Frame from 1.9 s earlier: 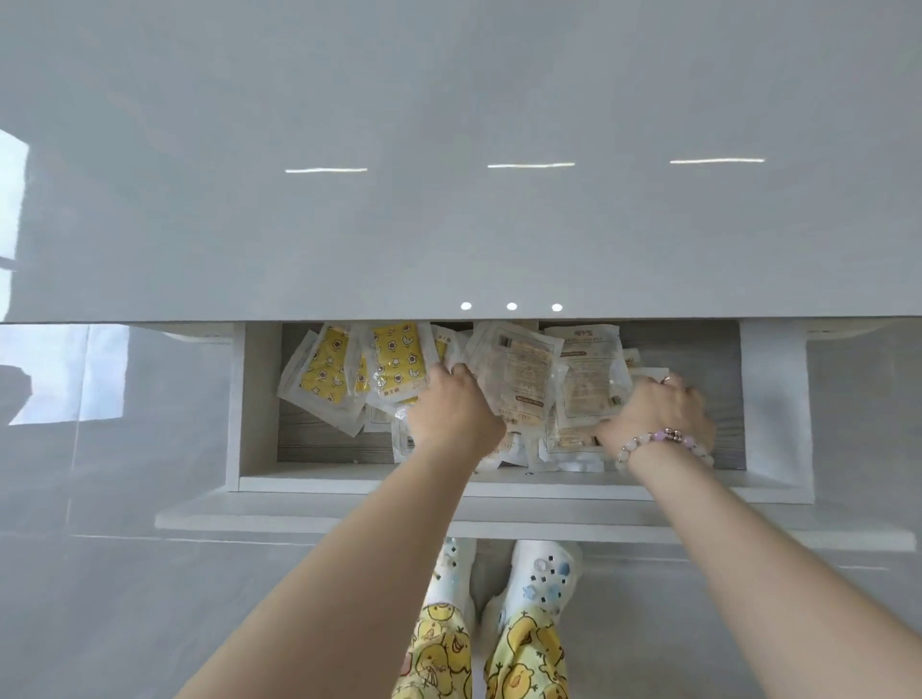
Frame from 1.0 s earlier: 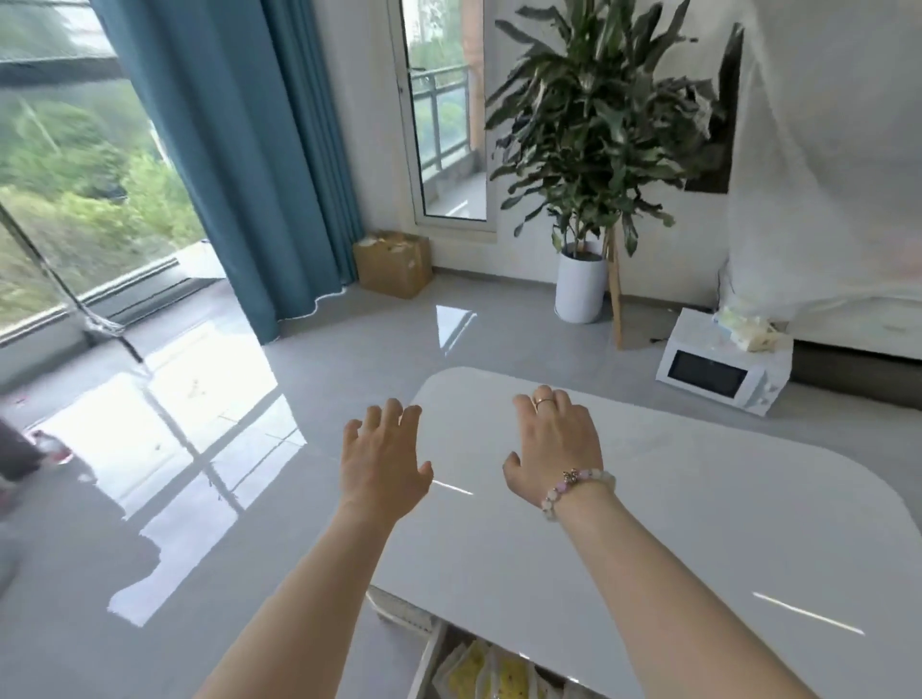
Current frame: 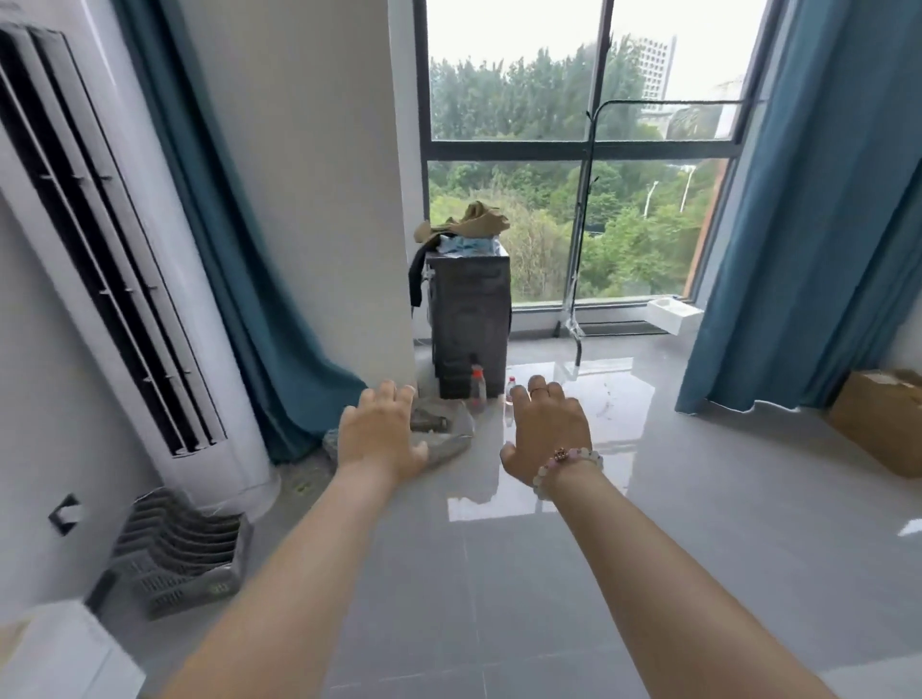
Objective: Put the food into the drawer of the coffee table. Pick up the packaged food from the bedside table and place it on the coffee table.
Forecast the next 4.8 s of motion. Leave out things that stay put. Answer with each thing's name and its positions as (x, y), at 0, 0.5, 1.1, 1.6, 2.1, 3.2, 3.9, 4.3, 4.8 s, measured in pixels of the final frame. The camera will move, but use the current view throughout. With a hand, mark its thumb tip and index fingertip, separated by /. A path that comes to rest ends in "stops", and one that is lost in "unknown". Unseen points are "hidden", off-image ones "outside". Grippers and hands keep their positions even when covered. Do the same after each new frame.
left hand: (430, 430)/(411, 382) (251, 413)/(226, 383) (35, 468)/outside outside outside outside outside outside outside
right hand: (506, 438)/(514, 394) (313, 398)/(313, 367) (115, 415)/(110, 391) outside outside outside outside outside outside

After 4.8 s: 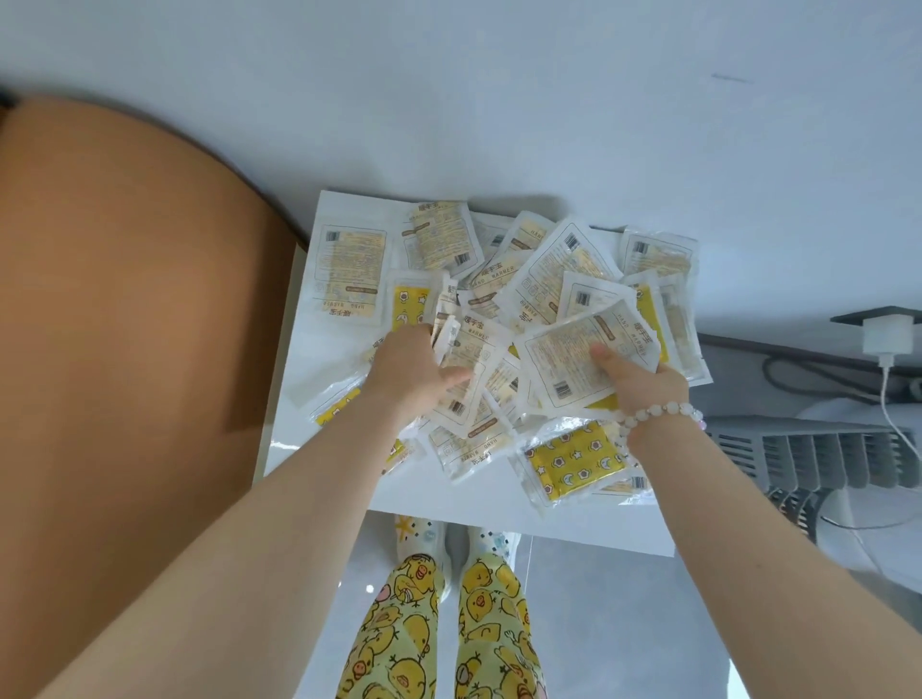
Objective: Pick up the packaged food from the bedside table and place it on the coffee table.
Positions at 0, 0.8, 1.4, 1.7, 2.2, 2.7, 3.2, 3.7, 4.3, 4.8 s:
bunch of beige and yellow snack packets: (445, 320) outside hidden hidden hidden hidden hidden hidden hidden hidden
bunch of clear beige-label snack packets: (588, 353) outside hidden hidden hidden hidden hidden hidden hidden hidden
left hand: (469, 367)/(436, 361) outside unknown
right hand: (592, 335)/(610, 354) outside unknown

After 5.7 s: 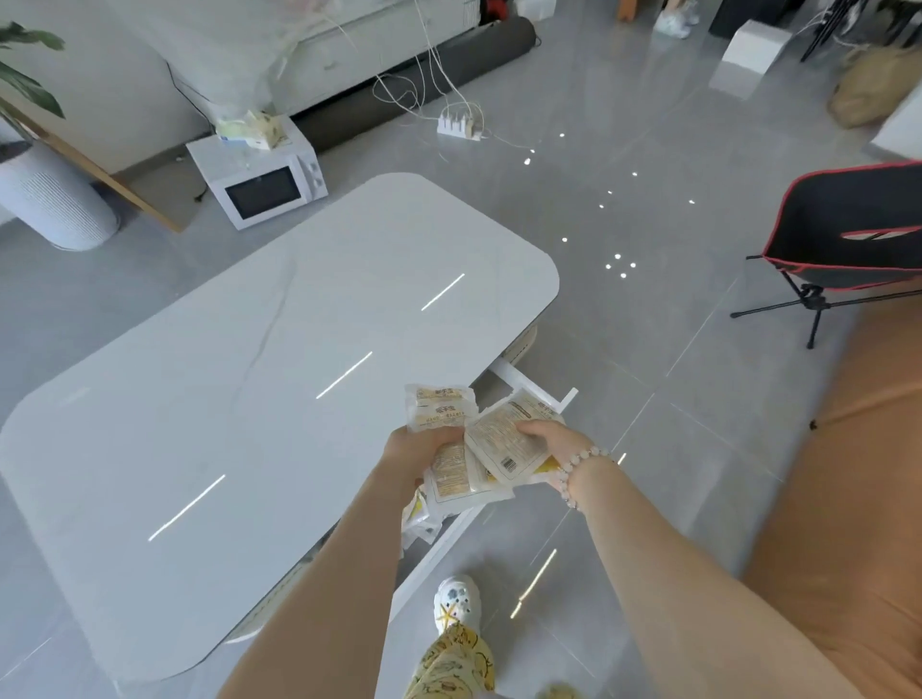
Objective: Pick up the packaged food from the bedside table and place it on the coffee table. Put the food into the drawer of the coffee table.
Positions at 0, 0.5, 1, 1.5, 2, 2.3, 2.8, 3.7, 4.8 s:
bunch of beige and yellow snack packets: (449, 447) (434, 507) (416, 503) (414, 502) (410, 500) (403, 488) hidden hidden hidden
bunch of clear beige-label snack packets: (513, 438) (481, 487) (447, 479) (431, 470) (430, 469) (431, 470) (426, 460) hidden hidden
left hand: (466, 434)/(454, 430) (448, 490)/(436, 494) (431, 482)/(413, 506) (417, 492)/(402, 506) (417, 493)/(382, 509) (416, 498)/(375, 498) (396, 474)/(394, 457) outside unknown
right hand: (509, 423)/(513, 431) (470, 474)/(483, 488) (449, 470)/(463, 466) (434, 461)/(441, 445) (438, 470)/(443, 435) (444, 479)/(444, 436) (439, 439)/(437, 430) outside unknown

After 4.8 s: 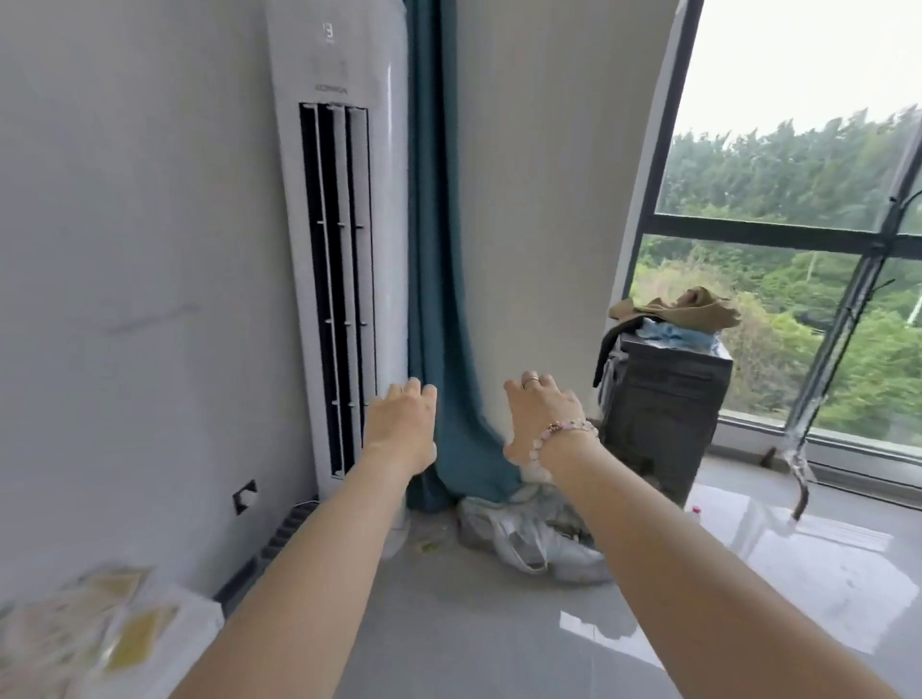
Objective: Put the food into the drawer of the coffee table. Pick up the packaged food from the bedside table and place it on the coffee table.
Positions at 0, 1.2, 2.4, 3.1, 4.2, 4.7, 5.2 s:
bunch of yellow snack packets: hidden hidden hidden (37, 620) (50, 625) (46, 588) (84, 482)
left hand: (420, 428)/(423, 397) outside outside (20, 694)/outside outside outside outside
right hand: (511, 438)/(510, 389) (94, 437)/(88, 405) (43, 570)/(39, 552) outside/(51, 600) (64, 611)/(72, 607) (37, 586)/(53, 588) (75, 479)/(77, 485)

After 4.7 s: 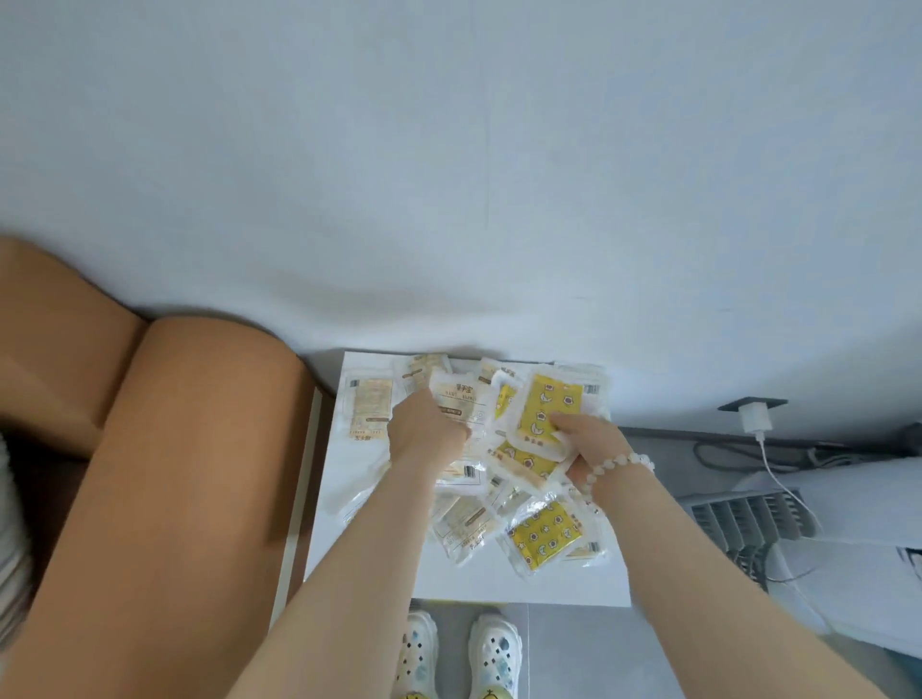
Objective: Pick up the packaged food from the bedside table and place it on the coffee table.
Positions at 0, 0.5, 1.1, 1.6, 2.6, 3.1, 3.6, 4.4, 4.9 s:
stack of beige-label snack packets: (458, 418) (605, 327) outside hidden hidden hidden hidden hidden hidden
bunch of yellow snack packets: (545, 422) (732, 405) outside hidden hidden hidden hidden hidden hidden
left hand: (464, 427)/(447, 414) (616, 331)/(597, 300) outside unknown
right hand: (541, 422)/(549, 419) (732, 397)/(712, 384) outside unknown

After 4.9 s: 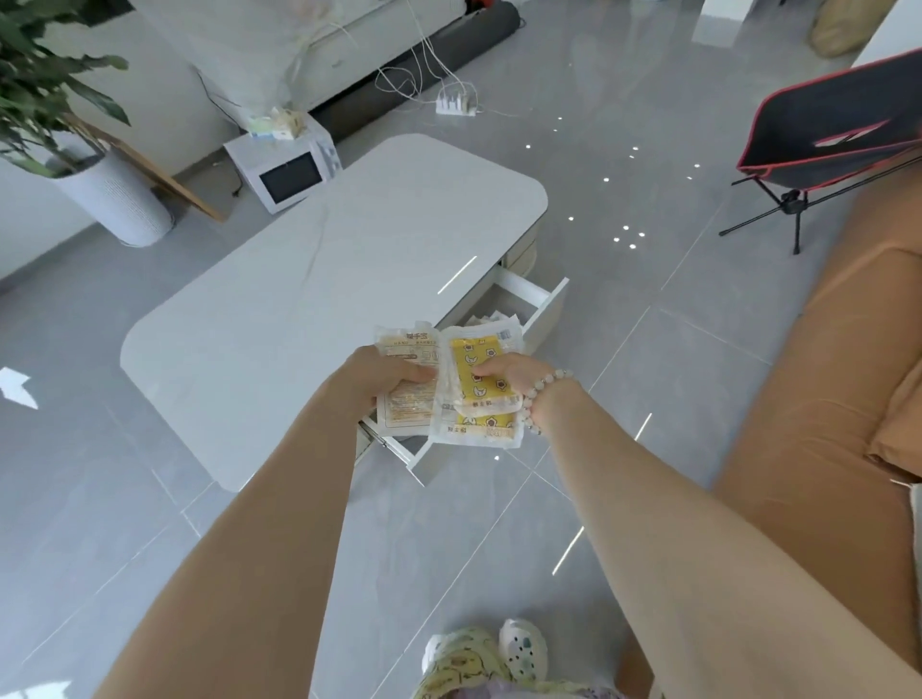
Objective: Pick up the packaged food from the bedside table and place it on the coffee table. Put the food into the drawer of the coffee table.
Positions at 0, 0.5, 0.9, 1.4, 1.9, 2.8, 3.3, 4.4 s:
stack of beige-label snack packets: (406, 380) (453, 295) (442, 248) (412, 259) (429, 335) (424, 409) (417, 421) (388, 361)
bunch of yellow snack packets: (480, 382) (509, 291) (493, 247) (456, 244) (465, 326) (429, 389) (430, 394) (400, 338)
left hand: (435, 377)/(423, 364) (476, 298)/(464, 294) (465, 255)/(457, 253) (434, 264)/(422, 270) (443, 335)/(433, 336) (429, 404)/(419, 410) (423, 417)/(404, 433) (303, 334)/(280, 323)
right hand: (468, 372)/(468, 373) (500, 296)/(497, 302) (484, 253)/(489, 264) (447, 262)/(448, 268) (453, 333)/(461, 344) (434, 390)/(438, 390) (440, 394)/(434, 378) (347, 284)/(337, 265)

